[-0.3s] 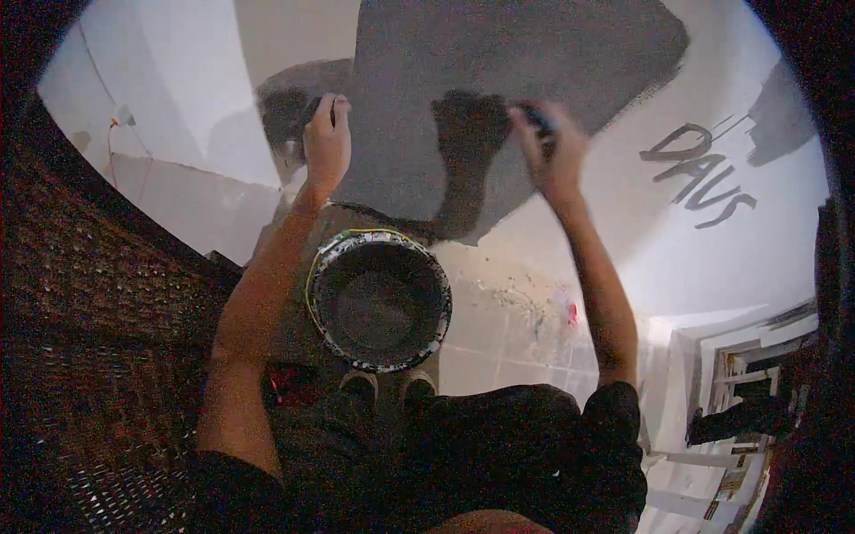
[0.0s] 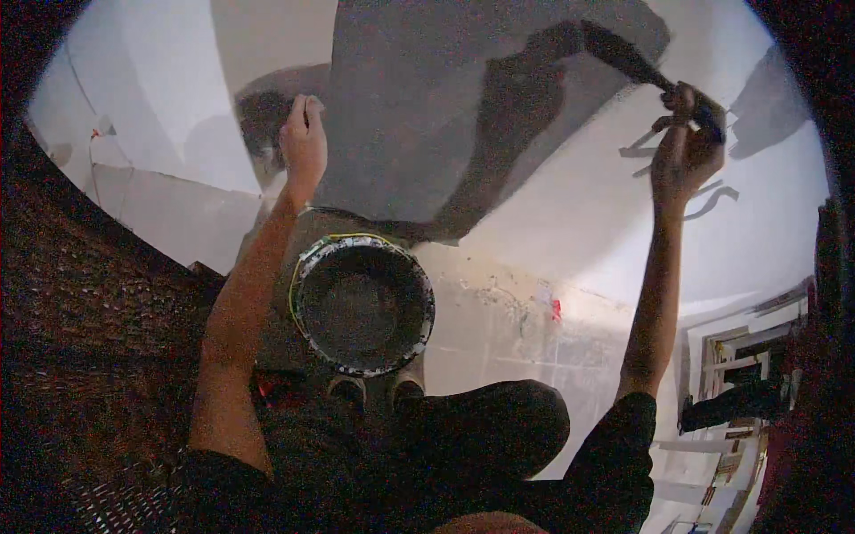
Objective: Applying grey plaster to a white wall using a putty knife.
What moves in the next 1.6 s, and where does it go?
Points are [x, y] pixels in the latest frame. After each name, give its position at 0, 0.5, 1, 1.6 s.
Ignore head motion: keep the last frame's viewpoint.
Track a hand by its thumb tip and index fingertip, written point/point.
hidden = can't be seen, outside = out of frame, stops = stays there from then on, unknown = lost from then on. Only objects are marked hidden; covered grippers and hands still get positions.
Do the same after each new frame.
paintbrush with blue and black handle: [651, 76] [515, 74] [491, 65] [517, 39]
left hand: [313, 101]/[317, 105] [315, 104]/[321, 110] [317, 92]/[321, 101] [310, 72]/[316, 78]
right hand: [683, 96]/[680, 86] [531, 78]/[539, 68] [513, 67]/[518, 60] [543, 49]/[550, 46]

